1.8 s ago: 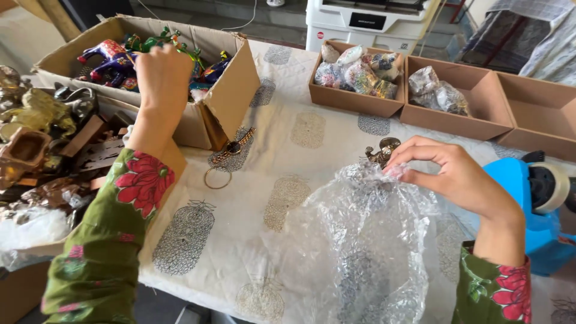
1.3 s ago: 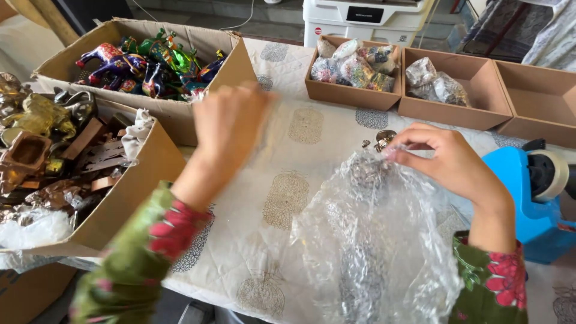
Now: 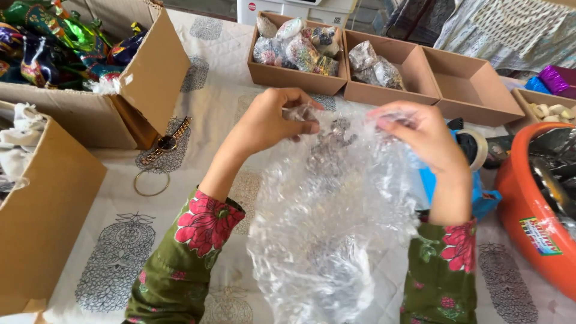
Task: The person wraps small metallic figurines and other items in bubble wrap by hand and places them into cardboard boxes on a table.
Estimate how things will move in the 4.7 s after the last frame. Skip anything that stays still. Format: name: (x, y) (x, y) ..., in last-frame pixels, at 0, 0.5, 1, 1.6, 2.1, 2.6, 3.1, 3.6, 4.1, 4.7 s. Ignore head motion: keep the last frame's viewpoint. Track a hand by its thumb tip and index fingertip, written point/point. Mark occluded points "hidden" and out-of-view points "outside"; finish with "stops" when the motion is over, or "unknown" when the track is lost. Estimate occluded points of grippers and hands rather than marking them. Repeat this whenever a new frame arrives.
clear bubble wrap sheet: (328, 214) (310, 205) (301, 218) (314, 216) (317, 217) (316, 223) (318, 220) (319, 218) (321, 218) (322, 222)
left hand: (317, 128)/(318, 111) (310, 134)/(316, 111) (323, 126)/(314, 115) (334, 138)/(325, 95) (331, 155)/(333, 95) (334, 160)/(332, 90) (335, 158)/(344, 87) (336, 152)/(349, 87) (324, 142)/(342, 84) (328, 146)/(349, 90)
right hand: (381, 123)/(375, 115) (372, 134)/(352, 117) (337, 153)/(337, 142) (331, 147)/(326, 125) (333, 149)/(330, 121) (339, 131)/(339, 125) (368, 111)/(371, 94) (343, 124)/(343, 124) (340, 133)/(341, 116) (345, 125)/(349, 123)

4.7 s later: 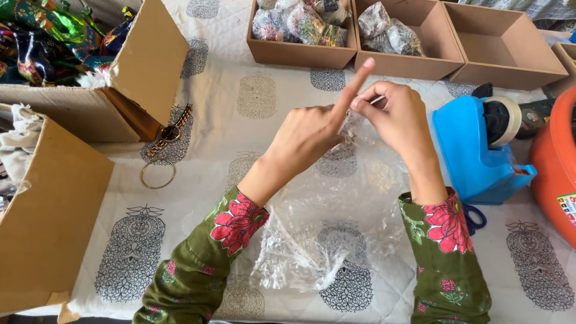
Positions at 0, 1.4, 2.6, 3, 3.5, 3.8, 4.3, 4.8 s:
clear bubble wrap sheet: (331, 209) (345, 216) (344, 223) (348, 220) (348, 216) (356, 214) (343, 208) (343, 192)
left hand: (337, 127)/(358, 64) (337, 113)/(342, 102) (314, 120)/(322, 114) (327, 89)/(333, 73) (325, 121)/(321, 117) (327, 121)/(323, 115) (340, 118)/(334, 110) (309, 94)/(308, 96)
right hand: (355, 104)/(359, 101) (346, 128)/(350, 122) (330, 156)/(336, 144) (335, 152)/(341, 145) (338, 142)/(344, 141) (348, 119)/(348, 119) (356, 108)/(354, 108) (353, 103)/(352, 105)

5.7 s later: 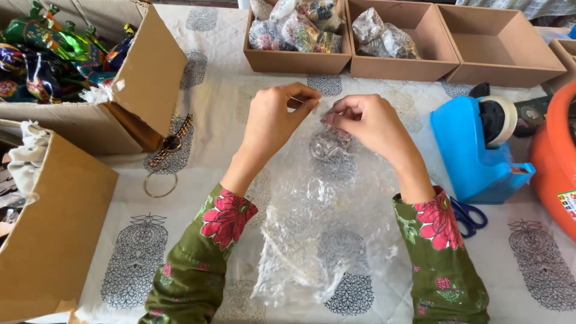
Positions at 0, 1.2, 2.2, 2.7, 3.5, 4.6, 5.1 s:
clear bubble wrap sheet: (326, 212) (339, 210) (339, 213) (338, 215) (332, 211) (326, 198) (329, 200)
left hand: (314, 102)/(313, 95) (262, 80)/(261, 70) (115, 69)/(86, 39) (341, 122)/(326, 96) (313, 94)/(304, 63) (309, 114)/(309, 91) (316, 114)/(311, 91)
right hand: (329, 120)/(331, 120) (333, 124)/(331, 121) (332, 123)/(329, 119) (347, 118)/(340, 111) (341, 128)/(339, 111) (360, 110)/(357, 107) (344, 115)/(343, 105)

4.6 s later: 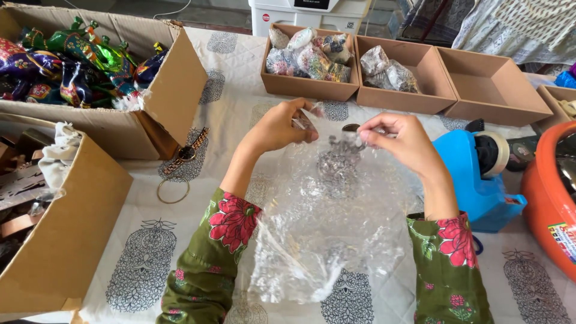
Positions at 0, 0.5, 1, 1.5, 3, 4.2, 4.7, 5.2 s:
clear bubble wrap sheet: (328, 216) (332, 218) (320, 227) (329, 232) (331, 225) (330, 194) (287, 142) (291, 127)
left hand: (317, 136)/(318, 115) (323, 136)/(320, 115) (330, 136)/(326, 101) (337, 148)/(334, 107) (343, 138)/(325, 132) (312, 102)/(312, 112) (241, 76)/(234, 74) (292, 79)/(243, 52)
right hand: (364, 135)/(361, 132) (349, 139)/(349, 130) (351, 127)/(342, 114) (350, 147)/(342, 137) (354, 147)/(346, 136) (349, 136)/(349, 122) (394, 165)/(334, 88) (366, 146)/(371, 121)

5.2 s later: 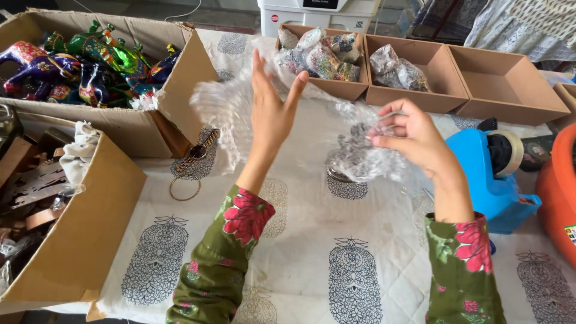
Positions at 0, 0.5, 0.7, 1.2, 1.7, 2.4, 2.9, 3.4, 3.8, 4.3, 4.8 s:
clear bubble wrap sheet: (301, 121) (326, 154) (315, 158) (320, 161) (300, 161) (295, 166) (289, 167) (295, 165) (301, 167) (304, 173) (322, 186)
left hand: (303, 74)/(255, 48) (303, 125)/(271, 97) (299, 141)/(272, 122) (290, 137)/(284, 118) (326, 208)/(341, 195) (335, 206)/(332, 188) (333, 201)/(329, 193) (330, 191)/(328, 182) (298, 159)/(291, 139) (304, 199)/(290, 140) (294, 164)/(291, 152)
right hand: (376, 141)/(381, 116) (380, 159)/(373, 144) (365, 161)/(366, 152) (381, 176)/(387, 165) (364, 187)/(368, 180) (351, 194)/(354, 168) (344, 206)/(341, 176) (351, 199)/(352, 164) (385, 192)/(370, 171) (370, 185)/(374, 153) (394, 177)/(406, 169)

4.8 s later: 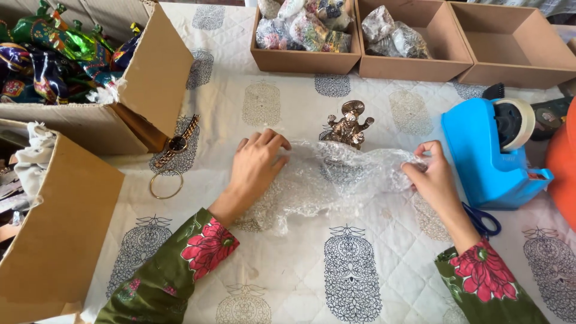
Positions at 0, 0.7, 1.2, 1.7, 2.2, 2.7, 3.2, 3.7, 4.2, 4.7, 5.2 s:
clear bubble wrap sheet: (324, 180) (307, 183) (304, 219) (324, 229) (322, 229) (321, 229) (320, 235) (322, 236) (326, 238) stops
left hand: (291, 158)/(286, 144) (327, 226)/(319, 163) (298, 180)/(285, 174) (352, 215)/(354, 183) (353, 226)/(353, 174) (353, 233)/(351, 172) (354, 234)/(353, 173) (354, 233)/(352, 172) (355, 229)/(352, 171) (355, 237)/(350, 171) (353, 245)/(352, 178)
right hand: (403, 164)/(417, 155) (397, 168)/(400, 145) (382, 174)/(390, 148) (387, 167)/(397, 147) (392, 169)/(388, 164) (406, 160)/(403, 150) (383, 183)/(381, 180) (404, 189)/(406, 183) (436, 171)/(436, 176) (504, 182)/(521, 182) (369, 180)/(373, 168)

